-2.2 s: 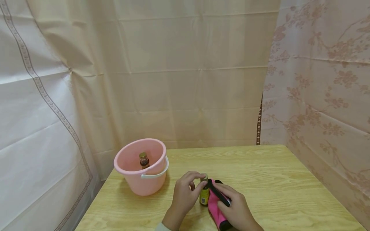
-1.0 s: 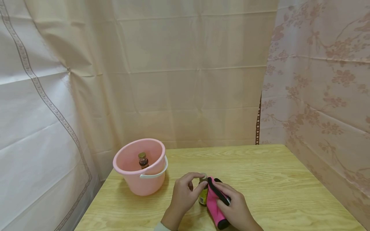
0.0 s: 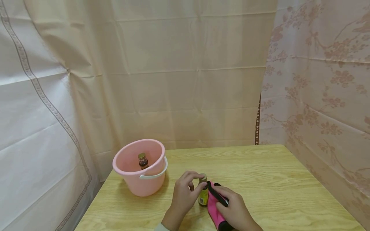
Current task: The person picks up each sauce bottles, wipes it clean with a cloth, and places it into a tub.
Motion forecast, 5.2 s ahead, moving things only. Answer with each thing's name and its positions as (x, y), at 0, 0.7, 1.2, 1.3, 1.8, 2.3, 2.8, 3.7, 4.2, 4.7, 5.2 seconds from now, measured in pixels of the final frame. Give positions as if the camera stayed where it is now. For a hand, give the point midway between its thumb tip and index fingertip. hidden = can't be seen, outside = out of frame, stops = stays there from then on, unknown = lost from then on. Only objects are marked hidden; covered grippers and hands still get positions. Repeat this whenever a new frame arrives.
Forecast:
sauce bottle with yellow-green label: (203, 193) (203, 194) (203, 194) (203, 193) (202, 194) (203, 194) (201, 192) (181, 162) (159, 144) (145, 149) (138, 157)
left hand: (206, 180) (206, 180) (206, 180) (206, 180) (205, 181) (206, 181) (205, 179) (185, 149) (162, 129) (147, 133) (140, 145)

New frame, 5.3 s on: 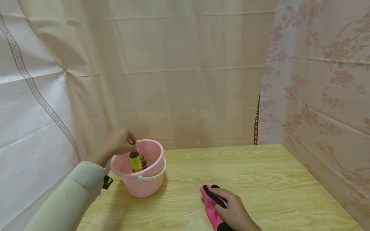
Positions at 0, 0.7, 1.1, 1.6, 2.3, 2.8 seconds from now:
sauce bottle with yellow-green label: (135, 160) (134, 169) stops
pink and black cloth: (214, 207) (215, 207) (215, 207) (215, 207) (236, 196) (248, 202)
left hand: (137, 148) (135, 161) (136, 164) stops
right hand: (212, 197) (212, 197) (212, 197) (212, 197) (232, 186) (242, 192)

